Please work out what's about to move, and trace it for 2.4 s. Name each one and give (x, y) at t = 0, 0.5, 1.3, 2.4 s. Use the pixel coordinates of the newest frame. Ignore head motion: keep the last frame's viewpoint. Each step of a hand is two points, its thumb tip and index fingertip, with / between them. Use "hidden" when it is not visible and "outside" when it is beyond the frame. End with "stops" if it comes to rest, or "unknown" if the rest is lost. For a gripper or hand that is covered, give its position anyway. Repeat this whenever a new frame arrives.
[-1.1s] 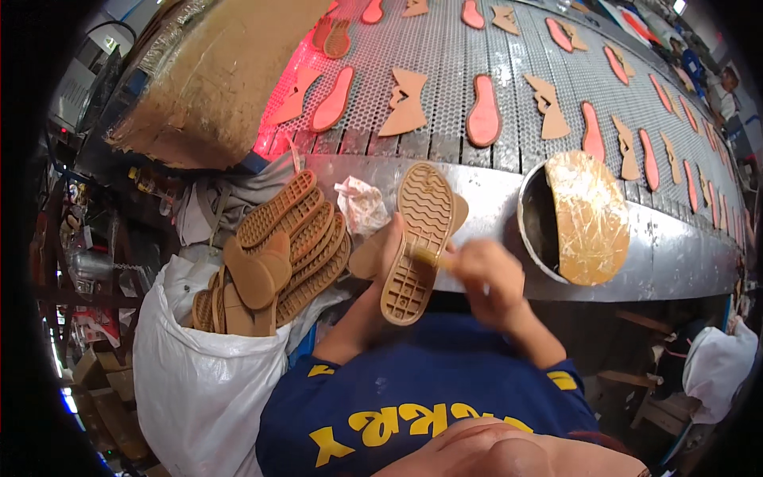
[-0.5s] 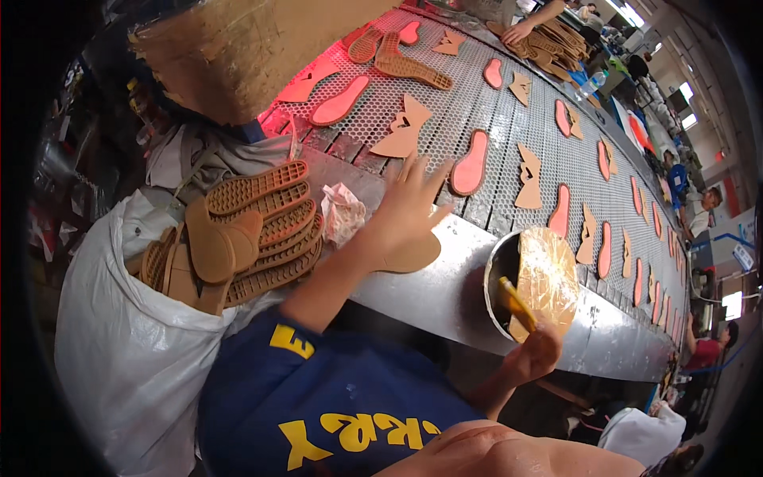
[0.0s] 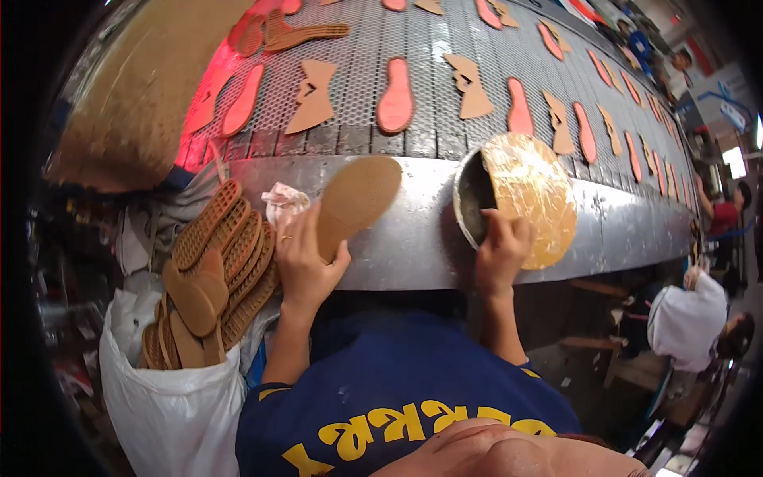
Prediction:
brown rubber shoe sole: (346, 209) (356, 227) (425, 252) (411, 222)
yellow glue brush: (490, 216) (493, 215) (471, 201) (442, 292)
left hand: (334, 242)/(316, 203) (329, 229)/(369, 210) (389, 255)/(435, 241) (365, 202)/(427, 193)
right hand: (495, 229)/(490, 212) (513, 215)/(507, 207) (480, 232)/(487, 220) (461, 313)/(465, 298)

